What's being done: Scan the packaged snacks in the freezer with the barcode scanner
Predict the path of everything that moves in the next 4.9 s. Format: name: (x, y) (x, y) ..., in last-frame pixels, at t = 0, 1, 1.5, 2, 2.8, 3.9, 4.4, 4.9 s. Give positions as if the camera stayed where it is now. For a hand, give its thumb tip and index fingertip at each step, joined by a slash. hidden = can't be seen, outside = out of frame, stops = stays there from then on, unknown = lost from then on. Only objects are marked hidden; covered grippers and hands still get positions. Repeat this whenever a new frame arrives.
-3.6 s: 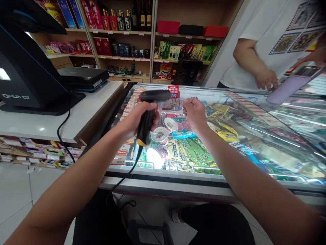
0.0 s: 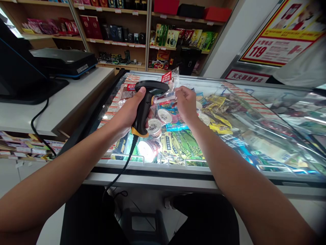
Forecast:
black and yellow barcode scanner: (146, 103) (126, 87) (124, 85) (131, 91) (142, 102) (137, 97) (137, 96) (119, 84)
clear snack packet with red label: (166, 87) (181, 105) (185, 105) (193, 106) (193, 106) (193, 106) (193, 106) hidden
clear snack packet with red label: hidden hidden hidden (142, 104) (159, 85) (160, 104) (163, 103) (181, 106)
left hand: (147, 83)/(154, 104) (120, 65)/(136, 82) (119, 65)/(131, 85) unknown
right hand: (174, 87)/(178, 98) (173, 105)/(180, 98) (168, 100)/(171, 98) (146, 95)/(149, 101) (170, 89)/(166, 88) (176, 97)/(177, 105) (159, 110)/(166, 100) (170, 103)/(175, 100)

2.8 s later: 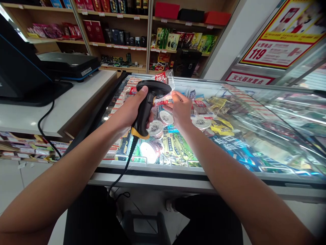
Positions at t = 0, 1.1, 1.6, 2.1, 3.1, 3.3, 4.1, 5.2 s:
black and yellow barcode scanner: (146, 105) (141, 99) (142, 99) (124, 88) (147, 106) (146, 105) (134, 96) (143, 105)
clear snack packet with red label: (163, 88) (163, 106) (166, 106) (183, 108) (205, 113) (205, 113) hidden hidden
clear snack packet with red label: hidden hidden hidden hidden (162, 91) (162, 92) (185, 106) hidden
left hand: (146, 84)/(157, 105) (141, 79)/(155, 99) (141, 80)/(152, 100) (122, 68)/(131, 87) (149, 88)/(154, 108) (147, 86)/(154, 107) (137, 75)/(141, 98) (147, 87)/(150, 109)
right hand: (172, 92)/(169, 90) (178, 100)/(179, 107) (161, 112)/(168, 102) (172, 105)/(177, 102) (173, 93)/(173, 102) (172, 93)/(172, 102) (191, 103)/(199, 104) (173, 95)/(172, 98)

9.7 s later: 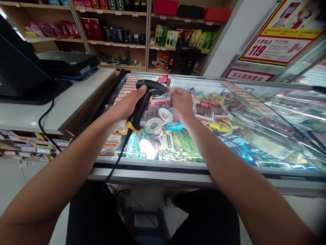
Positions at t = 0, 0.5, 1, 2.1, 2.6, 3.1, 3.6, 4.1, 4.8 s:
black and yellow barcode scanner: (143, 102) (131, 97) (136, 103) hidden (140, 98) (139, 99) (132, 100) (141, 107) (141, 104)
clear snack packet with red label: (161, 91) (185, 100) stops
clear snack packet with red label: hidden hidden (146, 108) (166, 85) (212, 100) (203, 108) stops
clear snack packet with red label: hidden hidden hidden hidden hidden hidden hidden (154, 110) (164, 94)
left hand: (145, 83)/(149, 101) (133, 81)/(137, 94) (142, 88)/(145, 102) unknown
right hand: (173, 90)/(170, 92) (196, 98)/(199, 99) (151, 106)/(151, 111) (174, 88)/(175, 94) (224, 96)/(225, 97) (212, 105)/(220, 109) (184, 94)/(181, 97) (160, 106)/(159, 108) (171, 95)/(170, 101)

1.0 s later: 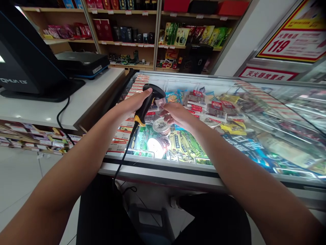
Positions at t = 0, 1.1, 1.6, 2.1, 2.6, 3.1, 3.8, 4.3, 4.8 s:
black and yellow barcode scanner: (147, 102) hidden (151, 97) (150, 98) (143, 99) (151, 106) (152, 103) (149, 98) (141, 98)
clear snack packet with red label: (157, 107) (180, 84) (228, 100) (217, 108) (217, 108) (217, 108) (217, 108) (217, 108) hidden
clear snack packet with red label: hidden hidden hidden hidden hidden (164, 109) (176, 93) (197, 101) (215, 108)
right hand: (160, 105)/(160, 111) (186, 88)/(187, 93) (239, 96)/(241, 97) (226, 105)/(235, 110) (196, 93)/(192, 96) (170, 105)/(169, 107) (182, 95)/(181, 101) unknown

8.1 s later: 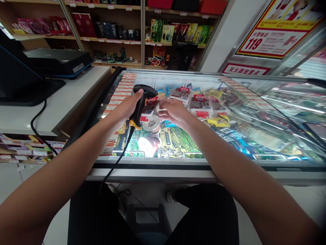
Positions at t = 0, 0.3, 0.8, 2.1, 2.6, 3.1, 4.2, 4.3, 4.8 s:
black and yellow barcode scanner: (140, 104) (138, 99) (142, 105) (134, 102) (136, 105) (137, 105) (139, 104) (139, 102) (137, 98)
clear snack packet with red label: (150, 107) (149, 108) (164, 97) (201, 101) (202, 101) (202, 101) (202, 101) (202, 101) hidden
clear snack packet with red label: hidden hidden hidden (145, 110) (145, 110) (145, 110) (161, 95) (163, 91) (199, 100)
left hand: (142, 87)/(146, 100) (140, 81)/(145, 99) (148, 88)/(149, 109) (137, 89)/(138, 100) (140, 94)/(137, 104) (143, 94)/(142, 104) (143, 84)/(147, 102) (142, 84)/(146, 102) (139, 90)/(143, 98)
right hand: (159, 104)/(158, 105) (158, 102)/(157, 105) (175, 90)/(173, 90) (210, 93)/(210, 98) (185, 103)/(189, 98) (157, 103)/(160, 109) (168, 93)/(164, 95) (173, 89)/(168, 90) (208, 94)/(209, 90)

